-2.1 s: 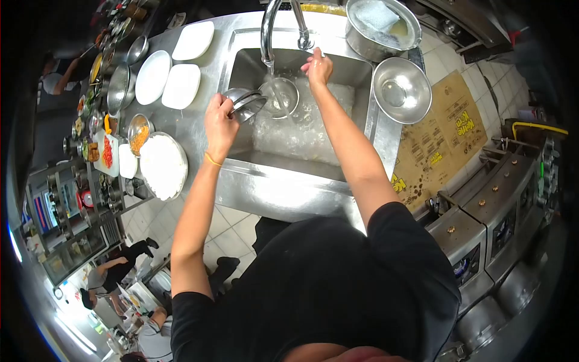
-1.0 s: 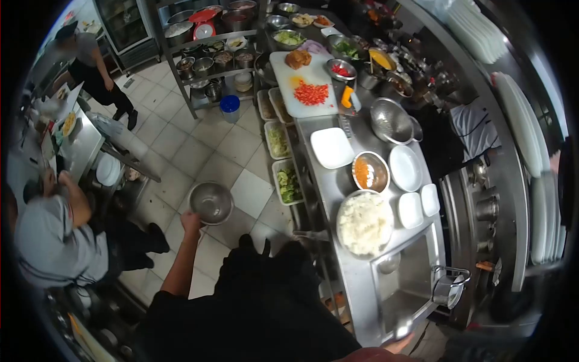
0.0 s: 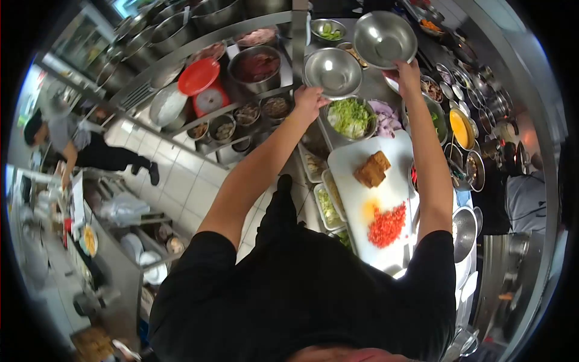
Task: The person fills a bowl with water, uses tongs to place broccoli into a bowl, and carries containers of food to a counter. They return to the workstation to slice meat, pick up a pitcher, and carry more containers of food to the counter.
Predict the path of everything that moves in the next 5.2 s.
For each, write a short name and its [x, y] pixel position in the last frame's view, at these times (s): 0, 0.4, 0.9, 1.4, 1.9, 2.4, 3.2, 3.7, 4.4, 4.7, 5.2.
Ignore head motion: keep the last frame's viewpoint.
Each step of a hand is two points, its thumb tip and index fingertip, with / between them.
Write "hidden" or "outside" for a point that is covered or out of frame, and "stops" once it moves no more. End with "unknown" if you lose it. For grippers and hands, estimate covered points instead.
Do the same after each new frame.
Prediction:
steel mixing bowl: [385, 39] [326, 17] [304, 40] stops
white square bowl: [400, 290] [400, 290] [400, 290] [400, 290] [400, 290] [400, 290] [365, 215] [313, 158] [303, 115] [329, 100] [350, 108]
white square bowl: hidden hidden hidden hidden hidden hidden [489, 354] [406, 154] [391, 120] [400, 134] [395, 136]
left hand: [322, 83]/[319, 80] [316, 79]/[318, 84] [308, 92]/[309, 96] [382, 132]/[379, 139] [450, 241]/[447, 244] [408, 281]/[407, 278] [377, 185]/[393, 186] [291, 144]/[313, 136] [284, 102]/[299, 96] [304, 95]/[317, 95] [324, 109]/[331, 104]
right hand: [394, 57]/[400, 50] [339, 21]/[343, 12] [346, 42]/[342, 37] unknown

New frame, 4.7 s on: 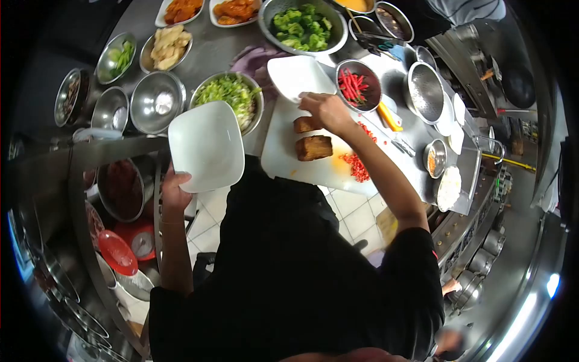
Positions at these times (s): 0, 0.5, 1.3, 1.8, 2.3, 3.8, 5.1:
white square bowl: [206, 147] [238, 140] [251, 61] [269, 44] [252, 57] [262, 63] [261, 38]
metal tongs: hidden [377, 39] [325, 9] [336, 40] [323, 20] [317, 9] [318, 53]
broccoli floret: hidden hidden hidden [275, 37] [261, 51] [280, 63] [272, 27]
left hand: [185, 174]/[189, 147] [220, 180]/[213, 150] [239, 82]/[230, 59] [255, 61]/[253, 43] [240, 78]/[237, 54] [237, 73]/[242, 48] [254, 62]/[242, 36]
right hand: [305, 112]/[305, 104] [387, 39]/[386, 35] [348, 15]/[349, 13] [360, 56]/[353, 50] [348, 30]/[344, 18] [337, 10]/outside [348, 61]/[342, 47]

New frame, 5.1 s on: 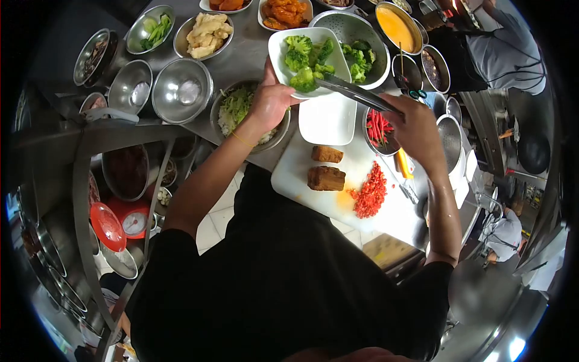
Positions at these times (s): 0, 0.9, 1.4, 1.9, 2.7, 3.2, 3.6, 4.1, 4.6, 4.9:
white square bowl: [308, 62] [311, 80] [304, 69] [295, 81] [300, 82] [296, 80] [308, 81] [310, 89] [302, 94] [287, 91]
metal tongs: [360, 94] [377, 47] [390, 92] [385, 67] [391, 68] [396, 76] [364, 110] [356, 89] [367, 34] [357, 47]
broccoli floret: [322, 52] [331, 70] [323, 59] hidden hidden hidden hidden hidden hidden hidden
left hand: [294, 85]/[288, 50] [284, 98]/[291, 66] [278, 90]/[282, 58] [267, 102]/[272, 67] [277, 103]/[278, 70] [269, 100]/[271, 63] [276, 100]/[285, 61] [278, 105]/[285, 62] [265, 110]/[280, 73] [252, 111]/[263, 72]
right hand: [387, 112]/[385, 95] [400, 52]/[402, 51] [415, 119]/[413, 100] [404, 84]/[403, 76] [411, 87]/[411, 76] [424, 95]/[415, 93] [390, 122]/[380, 127] [397, 105]/[392, 96] [406, 49]/[407, 53] [381, 55]/[381, 51]

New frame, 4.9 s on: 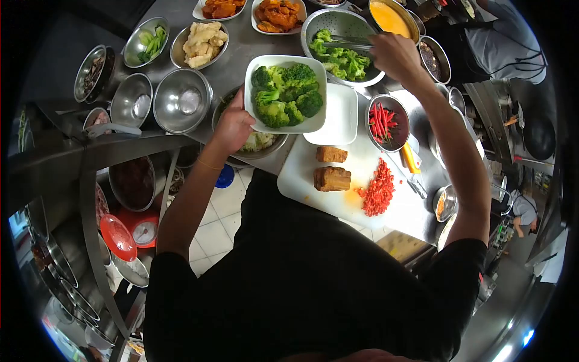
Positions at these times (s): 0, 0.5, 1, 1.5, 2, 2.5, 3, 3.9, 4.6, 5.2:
white square bowl: [285, 94] [282, 83] [298, 103] [246, 109] [261, 53] [260, 63] stops
metal tongs: [353, 43] [373, 57] [417, 106] [419, 140] [415, 108] [352, 67] [372, 109] [362, 136] [389, 122] [382, 69]
left hand: [252, 117]/[260, 77] [253, 110]/[255, 70] [270, 131]/[276, 94] [225, 142]/[222, 114] [235, 61]/[244, 50] [302, 163]/[299, 162] [312, 130]/[311, 126] [313, 135]/[308, 119] stops
right hand: [377, 50]/[377, 46] [397, 66]/[388, 69] [431, 117]/[419, 109] [428, 169]/[428, 154] [427, 141]/[424, 128] [379, 74]/[375, 68] [399, 122]/[394, 107] [389, 151]/[385, 137] [417, 130]/[413, 120] [404, 74]/[404, 72]

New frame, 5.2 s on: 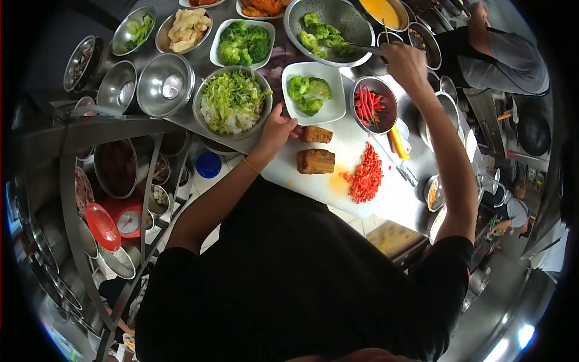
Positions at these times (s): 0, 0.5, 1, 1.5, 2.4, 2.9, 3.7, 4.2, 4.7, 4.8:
metal tongs: [367, 50] [368, 53] [357, 116] [335, 45] [365, 126] [358, 118] [351, 132] [391, 132] [359, 129] [359, 124]
left hand: [297, 117]/[290, 100] [297, 117]/[293, 102] [296, 118]/[292, 103] [295, 118]/[292, 105] [298, 117]/[295, 104] [296, 118]/[295, 104] [296, 120]/[292, 104] [289, 130]/[289, 112] [306, 107]/[309, 102] [294, 110]/[297, 107]
right hand: [390, 54]/[390, 52] [388, 55]/[390, 56] [385, 114]/[378, 109] [359, 48]/[359, 49] [383, 149]/[387, 137] [380, 137]/[380, 123] [380, 150]/[376, 136] [412, 153]/[412, 139] [385, 147]/[383, 135] [387, 142]/[381, 128]

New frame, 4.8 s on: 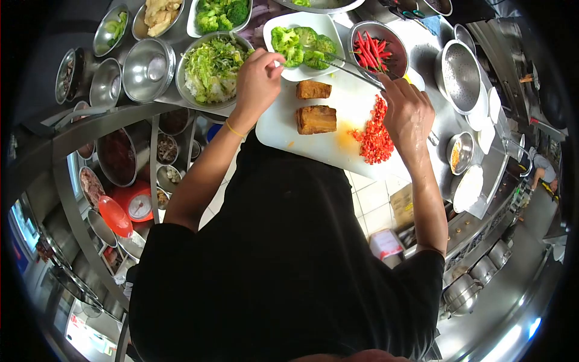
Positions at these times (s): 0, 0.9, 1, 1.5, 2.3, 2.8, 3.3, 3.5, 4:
metal tongs: [356, 71] outside outside outside outside outside [365, 19] outside outside
left hand: [280, 66]/[283, 61] [267, 103]/[272, 94] [263, 106]/[267, 97] [257, 104]/[261, 94] [263, 99]/[267, 88] [263, 105]/[268, 94] [271, 93]/[276, 81] [272, 104]/[277, 90] [270, 102]/[274, 90]
right hand: [393, 91]/[383, 74] outside outside outside outside outside [396, 42]/[393, 26] outside [410, 3]/outside

